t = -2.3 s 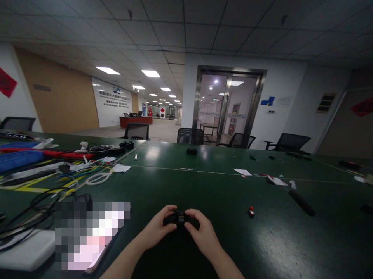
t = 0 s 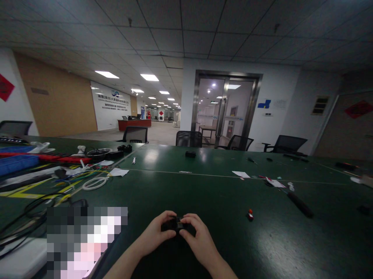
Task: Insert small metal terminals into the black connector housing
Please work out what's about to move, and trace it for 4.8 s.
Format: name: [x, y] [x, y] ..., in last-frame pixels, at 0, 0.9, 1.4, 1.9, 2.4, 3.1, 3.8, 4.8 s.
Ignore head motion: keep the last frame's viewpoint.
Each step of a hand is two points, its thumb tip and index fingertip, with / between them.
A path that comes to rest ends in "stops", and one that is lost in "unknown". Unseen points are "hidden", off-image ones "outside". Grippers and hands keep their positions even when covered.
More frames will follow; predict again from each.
small metal terminal piece: [180, 225] [188, 216] [197, 209] [204, 208] [203, 206] [200, 207] [201, 208] [179, 228]
right hand: [183, 231]/[180, 224] [190, 220]/[188, 212] [197, 213]/[196, 204] [203, 209]/[201, 204] [204, 209]/[202, 200] [201, 212]/[199, 206] [200, 214]/[201, 203] [182, 235]/[178, 228]

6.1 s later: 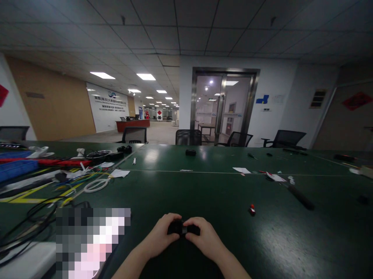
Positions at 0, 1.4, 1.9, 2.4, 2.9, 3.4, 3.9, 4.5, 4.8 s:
small metal terminal piece: [185, 230] [185, 227] [185, 227] [183, 225] [183, 225] [183, 225] [183, 226] [185, 220] [192, 213]
right hand: [188, 237]/[183, 226] [187, 235]/[183, 227] [188, 237]/[185, 222] [189, 235]/[186, 221] [190, 232]/[186, 223] [185, 235]/[183, 222] [186, 234]/[182, 225] [188, 223]/[186, 216] [193, 218]/[192, 212]

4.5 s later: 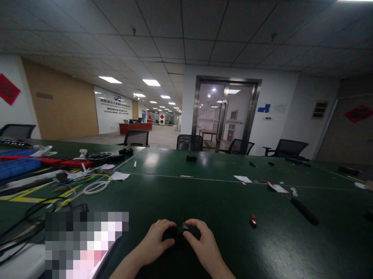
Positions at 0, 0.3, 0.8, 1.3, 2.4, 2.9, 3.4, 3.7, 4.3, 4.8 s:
small metal terminal piece: [184, 229] [192, 221] [203, 214] [208, 211] [195, 219] [182, 235] [181, 236] [181, 237] [182, 234] [181, 234]
right hand: [187, 232]/[185, 224] [193, 227]/[191, 220] [202, 217]/[202, 215] [207, 215]/[207, 210] [195, 225]/[194, 216] [184, 242]/[178, 233] [186, 243]/[178, 236] [186, 243]/[178, 236] [187, 242]/[182, 229] [187, 244]/[184, 223]

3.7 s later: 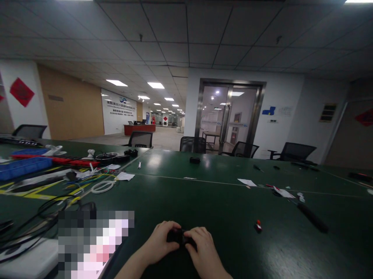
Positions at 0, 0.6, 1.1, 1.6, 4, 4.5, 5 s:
left hand: [175, 248]/[180, 230] [176, 247]/[182, 229] [176, 243]/[181, 226] [177, 244]/[180, 222] unknown
right hand: [190, 244]/[182, 237] [192, 243]/[187, 230] [191, 245]/[189, 224] [191, 245]/[190, 222] unknown

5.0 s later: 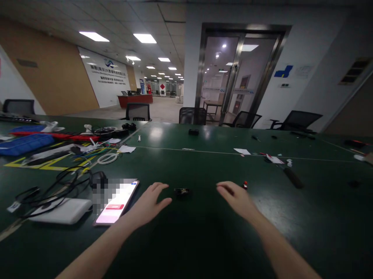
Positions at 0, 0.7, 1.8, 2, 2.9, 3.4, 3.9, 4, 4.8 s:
small metal terminal piece: [184, 191] [184, 193] [187, 189] [191, 186] [200, 180] [200, 182] [188, 190] [185, 192] [184, 195]
left hand: [171, 197]/[171, 185] [177, 196]/[181, 189] stops
right hand: [206, 187]/[207, 181] [187, 196]/[183, 185] [190, 188]/[188, 184] [192, 186]/[190, 181] [201, 178]/[200, 175] [201, 179]/[199, 176] [189, 189]/[187, 185] [187, 192]/[185, 188] [186, 198]/[181, 193]

